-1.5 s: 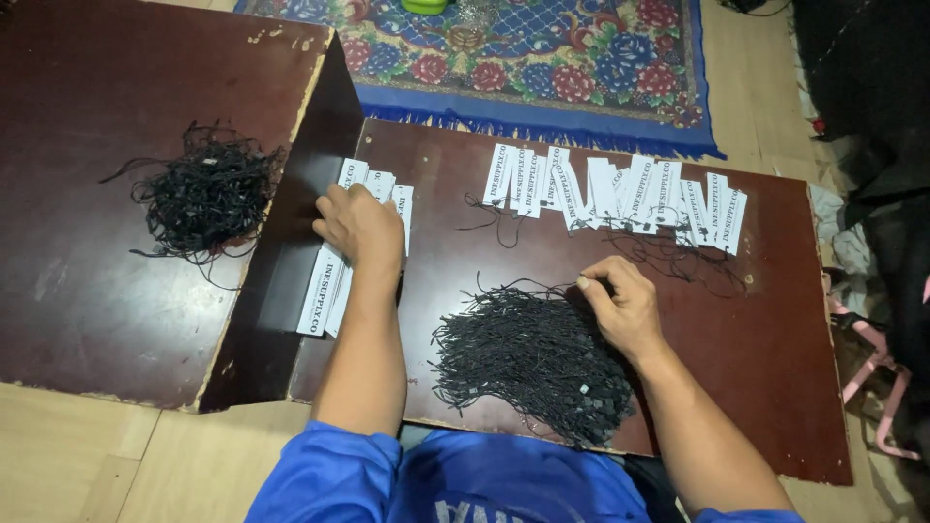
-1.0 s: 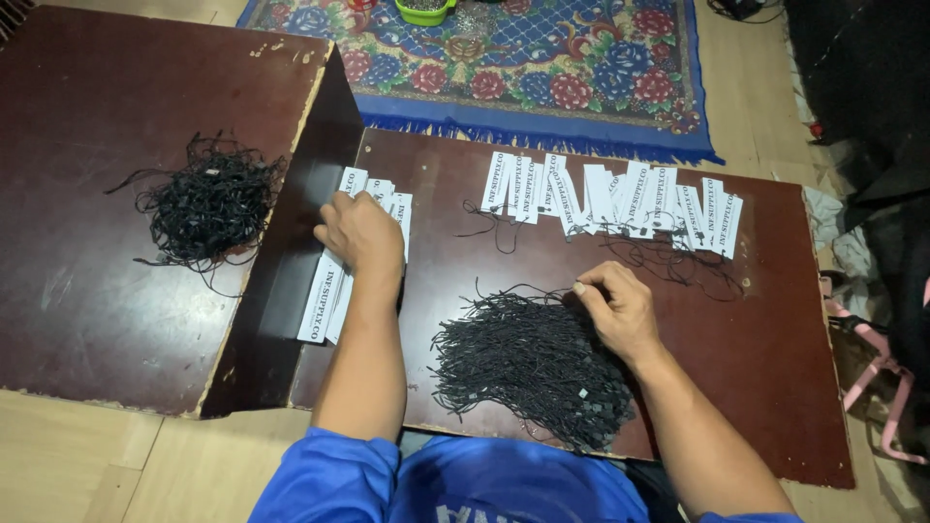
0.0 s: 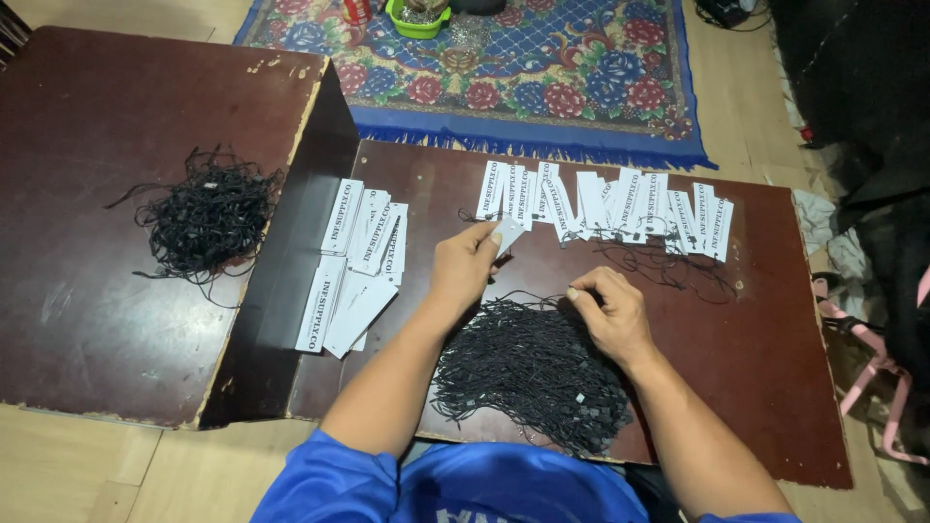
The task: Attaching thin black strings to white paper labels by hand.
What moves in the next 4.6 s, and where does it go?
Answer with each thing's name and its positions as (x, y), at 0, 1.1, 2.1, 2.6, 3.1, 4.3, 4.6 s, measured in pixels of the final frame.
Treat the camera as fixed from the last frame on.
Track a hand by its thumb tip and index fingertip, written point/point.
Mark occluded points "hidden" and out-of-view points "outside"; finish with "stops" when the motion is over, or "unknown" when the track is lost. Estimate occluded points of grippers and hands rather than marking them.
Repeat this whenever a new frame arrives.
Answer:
white printed paper label: (506, 235) (527, 253) (567, 292) (558, 332) (549, 333) (595, 251) (624, 229)
thin black string: (561, 298) (559, 297) (578, 286) (568, 294) (563, 292) (548, 268) (555, 260)
left hand: (494, 237)/(502, 229) (522, 261)/(529, 253) (562, 316)/(577, 277) (555, 294)/(557, 295) (556, 292)/(557, 300) (518, 250)/(516, 251) (510, 257)/(509, 247)
right hand: (571, 290)/(573, 294) (569, 288)/(569, 291) (582, 281)/(581, 288) (565, 299)/(569, 304) (562, 300)/(561, 290) (596, 275)/(600, 275) (618, 265)/(618, 265)

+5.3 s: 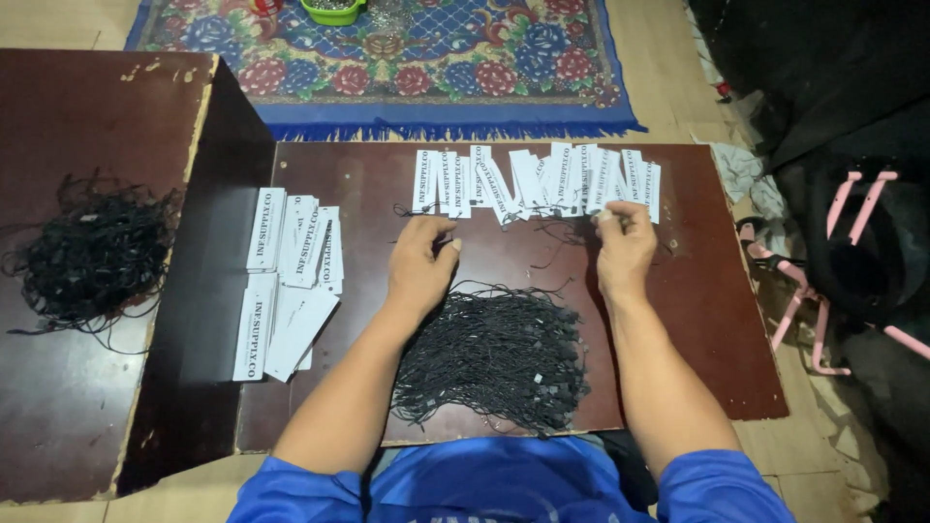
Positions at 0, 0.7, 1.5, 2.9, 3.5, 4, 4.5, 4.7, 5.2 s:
thin black string: hidden (546, 265) (564, 286) (535, 258) (514, 278) (512, 280) (515, 281) stops
left hand: (457, 244)/(454, 228) (455, 245)/(453, 234) (457, 250)/(457, 239) (487, 266)/(488, 266) (506, 278)/(495, 287) (512, 281)/(496, 297) (459, 244)/(447, 244) (354, 220)/(325, 216) (313, 223)/(292, 222)
right hand: (606, 216)/(612, 205) (572, 259)/(560, 259) (579, 285)/(580, 274) (583, 252)/(575, 245) (518, 290)/(514, 271) (509, 283)/(508, 290) (526, 270)/(523, 271) stops

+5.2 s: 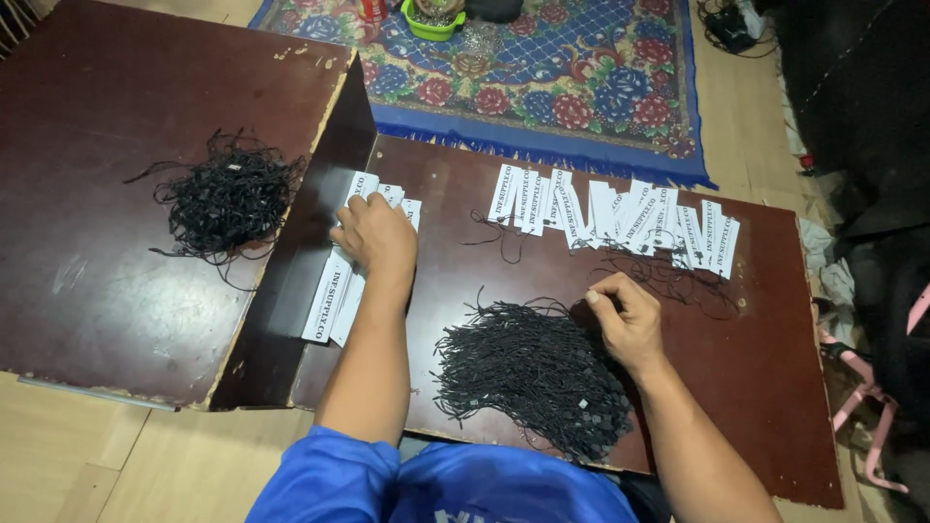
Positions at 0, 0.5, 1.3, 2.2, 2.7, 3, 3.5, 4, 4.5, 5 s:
white printed paper label: hidden (411, 191) (550, 254) (581, 299) (576, 302) (575, 307) (562, 329) (551, 331) (554, 324) (586, 267)
thin black string: (581, 301) (579, 302) (586, 298) (603, 286) (597, 288) (593, 291) (575, 297) (573, 306) (574, 307) (558, 281)
left hand: (396, 213)/(378, 208) (406, 197)/(415, 195) (531, 274)/(544, 263) (557, 310)/(593, 279) (560, 313)/(584, 274) (561, 318)/(588, 280) (569, 286)/(573, 306) (569, 304)/(570, 307) (566, 293)/(568, 303) (531, 248)/(532, 253)
right hand: (591, 291)/(590, 295) (588, 292)/(588, 295) (598, 287)/(596, 291) (605, 280)/(604, 284) (603, 285)/(601, 292) (595, 288)/(595, 294) (580, 300)/(580, 305) (577, 309)/(578, 315) (578, 308)/(581, 306) (601, 290)/(607, 288)

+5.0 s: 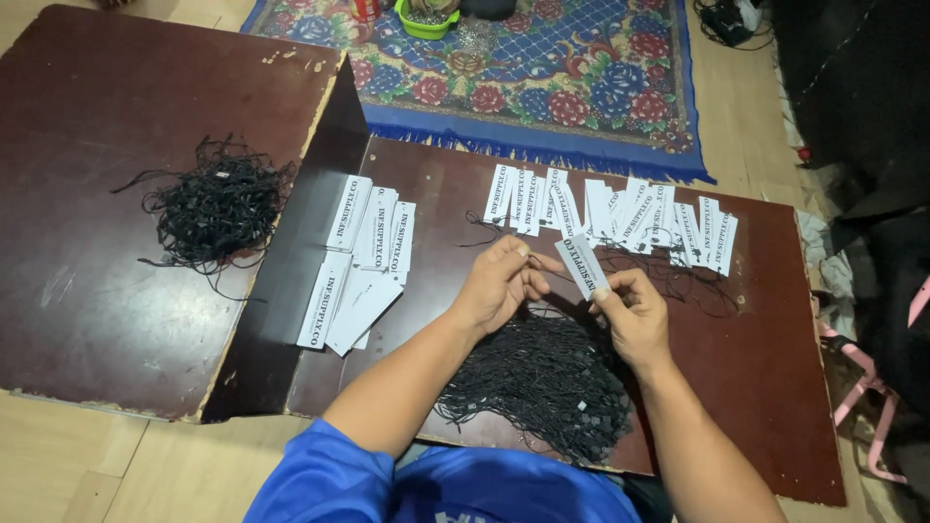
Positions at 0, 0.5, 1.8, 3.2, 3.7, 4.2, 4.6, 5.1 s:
white printed paper label: (583, 267) (617, 243) (688, 230) stops
thin black string: (555, 282) (574, 277) (602, 275) (676, 279) (676, 279) hidden hidden hidden
thin black string: hidden hidden hidden (602, 320) (593, 317) (591, 306) (589, 303) (589, 273)
left hand: (527, 250)/(528, 254) (537, 265)/(537, 258) (536, 275)/(542, 268) (518, 270)/(526, 265) (535, 280)/(538, 272) (572, 323)/(583, 279) (571, 316)/(577, 309) (525, 264)/(524, 268)
right hand: (598, 290)/(604, 288) (621, 275)/(626, 274) (691, 268)/(700, 260) (610, 320)/(607, 306) (602, 328)/(608, 321) (609, 315)/(608, 304) (604, 296)/(605, 289) (654, 284)/(656, 270)

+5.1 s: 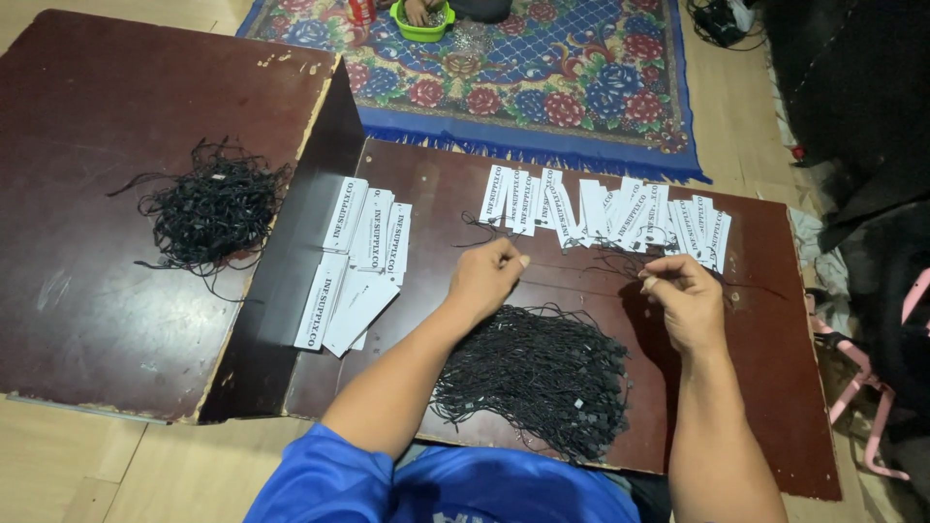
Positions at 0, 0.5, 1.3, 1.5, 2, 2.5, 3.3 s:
thin black string: (584, 270) (580, 266) (571, 286) (560, 288) (561, 301) stops
left hand: (521, 262)/(520, 266) (510, 251)/(502, 258) (518, 260)/(518, 263) (550, 290)/(546, 291) (556, 304)/(554, 312) (486, 245)/(475, 240) (388, 222)/(363, 214)
right hand: (649, 281)/(651, 266) (652, 283)/(653, 266) (629, 281)/(625, 271) (569, 303)/(568, 288) (561, 306)/(559, 302) (575, 294)/(573, 295) (572, 293)/(571, 297)

